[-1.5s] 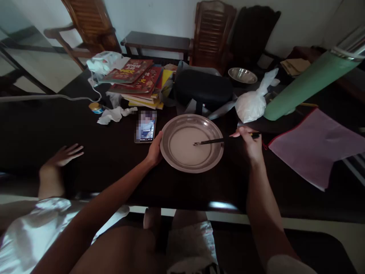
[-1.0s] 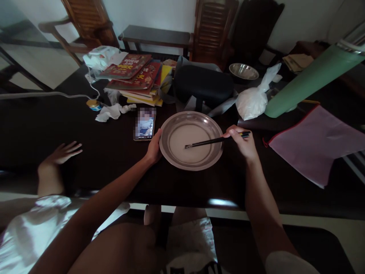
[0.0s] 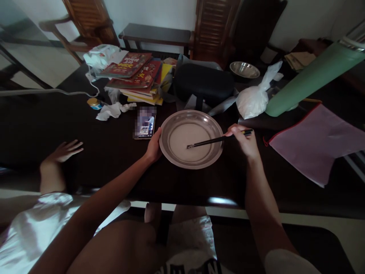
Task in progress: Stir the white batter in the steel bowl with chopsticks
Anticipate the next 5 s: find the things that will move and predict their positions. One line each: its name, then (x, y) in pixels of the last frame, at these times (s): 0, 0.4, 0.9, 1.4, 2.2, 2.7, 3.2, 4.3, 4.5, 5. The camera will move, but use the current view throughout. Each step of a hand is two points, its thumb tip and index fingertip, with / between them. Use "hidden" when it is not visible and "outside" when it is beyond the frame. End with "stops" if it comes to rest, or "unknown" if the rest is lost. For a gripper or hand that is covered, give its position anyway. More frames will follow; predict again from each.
pair of black chopsticks: (220, 139) (218, 137) (226, 138) (217, 137) (226, 136) (218, 140) (225, 134) (225, 135) (220, 135) (225, 137)

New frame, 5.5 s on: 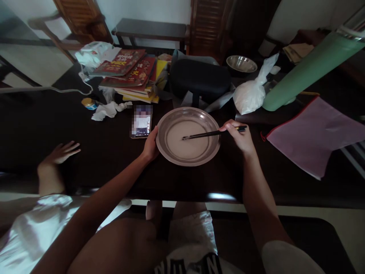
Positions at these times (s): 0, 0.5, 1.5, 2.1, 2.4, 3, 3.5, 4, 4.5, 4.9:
pair of black chopsticks: (215, 133) (223, 132) (222, 132) (215, 132) (213, 134) (221, 135) (215, 133) (224, 132) (216, 136) (213, 135)
right hand: (226, 124)/(222, 132) (232, 120)/(227, 130) (232, 120)/(228, 131) (226, 124)/(222, 131) (226, 124)/(221, 132) (230, 122)/(225, 132) (226, 125)/(221, 131) (234, 120)/(228, 129) (227, 124)/(223, 133) (225, 125)/(221, 132)

